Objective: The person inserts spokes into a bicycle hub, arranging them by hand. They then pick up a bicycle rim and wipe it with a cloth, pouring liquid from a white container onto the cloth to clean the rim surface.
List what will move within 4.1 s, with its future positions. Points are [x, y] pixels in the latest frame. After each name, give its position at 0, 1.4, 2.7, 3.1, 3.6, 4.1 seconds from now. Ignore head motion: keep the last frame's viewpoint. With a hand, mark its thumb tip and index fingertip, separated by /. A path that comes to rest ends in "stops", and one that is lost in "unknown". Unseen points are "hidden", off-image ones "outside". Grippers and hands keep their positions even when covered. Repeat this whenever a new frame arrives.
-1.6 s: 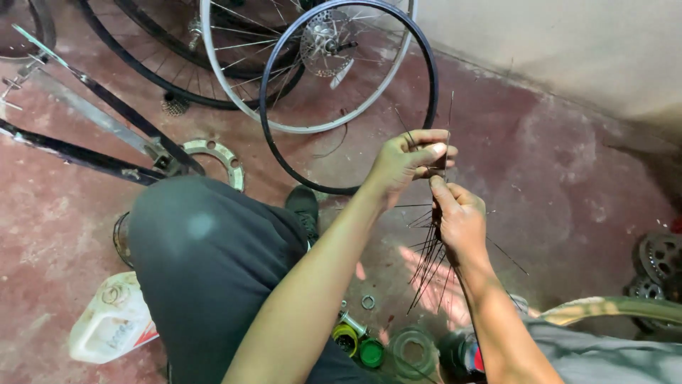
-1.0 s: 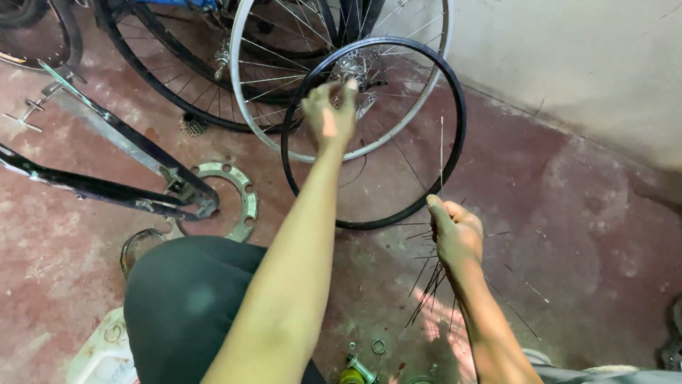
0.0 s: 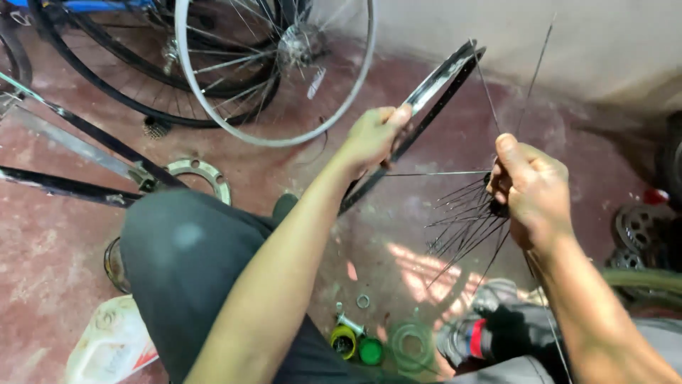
black bicycle hub with spokes: [499, 198] [568, 184] [542, 166] [537, 162] [512, 157] [495, 146]
black bicycle rim: [405, 130] [476, 77] [436, 101] [427, 110] [414, 118] [405, 129]
left hand: [405, 107]/[408, 134] [403, 79]/[419, 124] [410, 71]/[418, 101] [406, 81]/[415, 110] [406, 95]/[410, 119] [410, 105]/[407, 126]
right hand: [505, 142]/[497, 174] [566, 178]/[546, 205] [495, 188]/[503, 187] [491, 197]/[498, 183] [487, 194]/[486, 170] [474, 187]/[474, 161]

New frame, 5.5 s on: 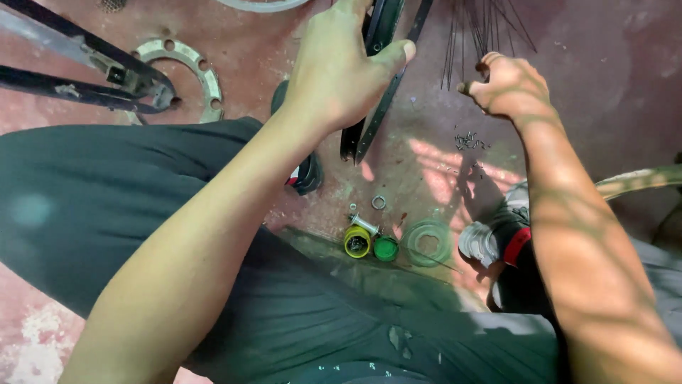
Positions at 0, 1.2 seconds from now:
black bicycle rim: [384, 53] outside
left hand: [399, 50]/[387, 5] outside
right hand: [465, 89]/[485, 70] [412, 110]/[419, 98]

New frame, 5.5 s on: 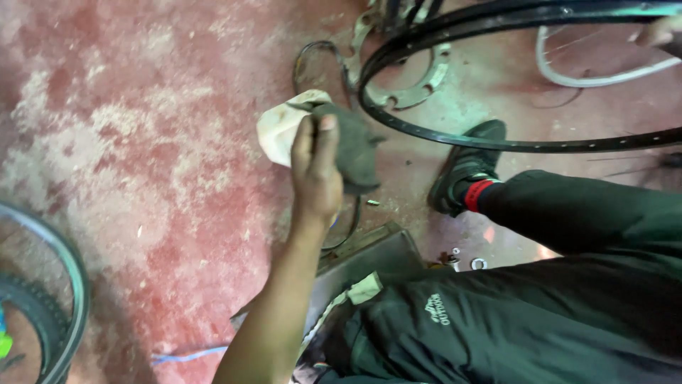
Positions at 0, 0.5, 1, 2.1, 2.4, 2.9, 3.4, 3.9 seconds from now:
dark olive cloth: [350, 147] outside hidden outside outside outside outside outside
left hand: [337, 117]/[345, 132] outside outside outside outside outside outside outside

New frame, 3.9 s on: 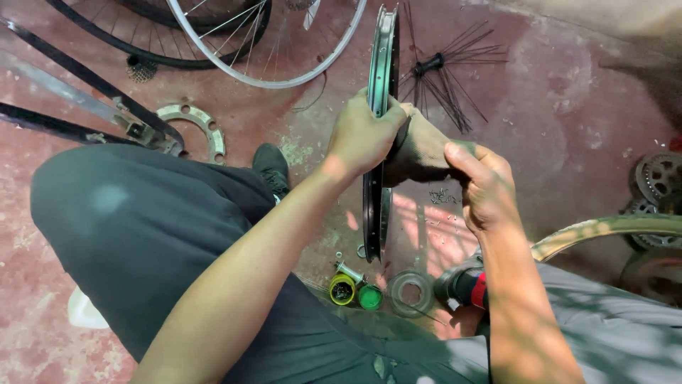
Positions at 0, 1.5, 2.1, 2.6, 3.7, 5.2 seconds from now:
black bicycle rim: [380, 133] [378, 167] [372, 144] [368, 163] [382, 131] [377, 159]
dark olive cloth: [420, 151] hidden hidden hidden [360, 235] [375, 189]
left hand: [402, 107]/[393, 111] [418, 67]/[400, 76] [406, 70]/[393, 70] [401, 77]/[392, 81] [404, 85]/[381, 43] [323, 173]/[315, 172]
right hand: [443, 146]/[447, 152] [364, 279]/[345, 250] [357, 246]/[357, 233] [370, 294]/[339, 261] [367, 247]/[351, 227] [389, 176]/[388, 166]

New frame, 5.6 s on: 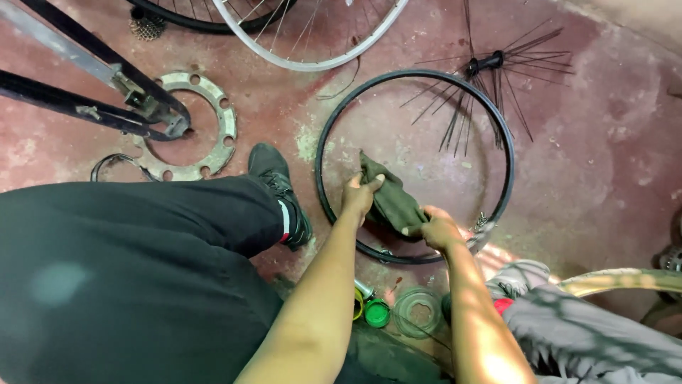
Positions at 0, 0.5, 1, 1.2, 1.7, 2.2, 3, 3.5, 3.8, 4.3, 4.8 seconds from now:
dark olive cloth: [391, 199] [380, 181] [368, 157] stops
white plastic container: [34, 325] [34, 325] [34, 325] [34, 325] [34, 325] [34, 325] outside outside [58, 67] [382, 188] [396, 214]
left hand: [387, 176]/[368, 172] [356, 172]/[334, 167] [402, 137]/[415, 164] [456, 142]/[461, 150] [308, 40]/[334, 38] [56, 217]/[28, 223] [66, 220]/[52, 227] [53, 63]/outside outside [412, 198]/[384, 176] [411, 233]/[393, 216]
right hand: [419, 232]/[409, 220] [423, 214]/[422, 220] [387, 180]/[383, 170] [433, 164]/[404, 155] [396, 118]/[375, 122] [313, 98]/[302, 103] [111, 111]/[109, 111] [37, 27]/[31, 17] outside [450, 170]/[460, 169] [445, 220]/[467, 234]

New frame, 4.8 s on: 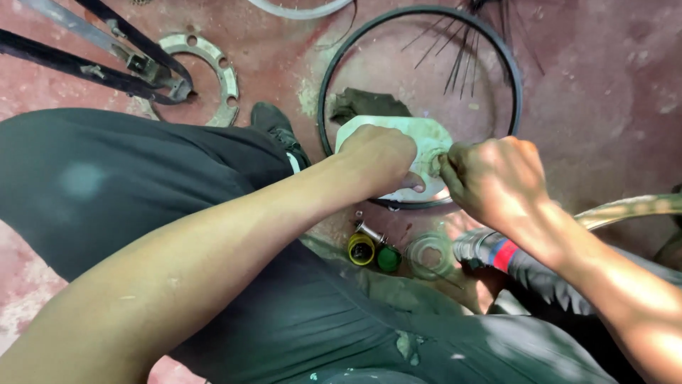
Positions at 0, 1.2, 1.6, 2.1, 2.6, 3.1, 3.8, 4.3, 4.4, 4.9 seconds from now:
white plastic container: [394, 159] [369, 155] [362, 148] [359, 152] [363, 143] [361, 144] [357, 140] [372, 140] [364, 140] [337, 122]
left hand: [413, 182]/[394, 167] [397, 181]/[377, 174] [395, 166]/[373, 161] [387, 169]/[372, 168] [388, 156]/[375, 156] [387, 161]/[375, 160] [385, 156]/[371, 149] [399, 166]/[376, 154] [395, 162]/[368, 154] [366, 137]/[337, 154]
right hand: [446, 165]/[470, 177] [417, 172]/[441, 175] [417, 151]/[429, 177] [412, 161]/[429, 178] [413, 144]/[416, 167] [414, 142]/[422, 172] [409, 144]/[415, 139] [433, 117]/[446, 123] [439, 146]/[446, 138] [406, 142]/[419, 150]

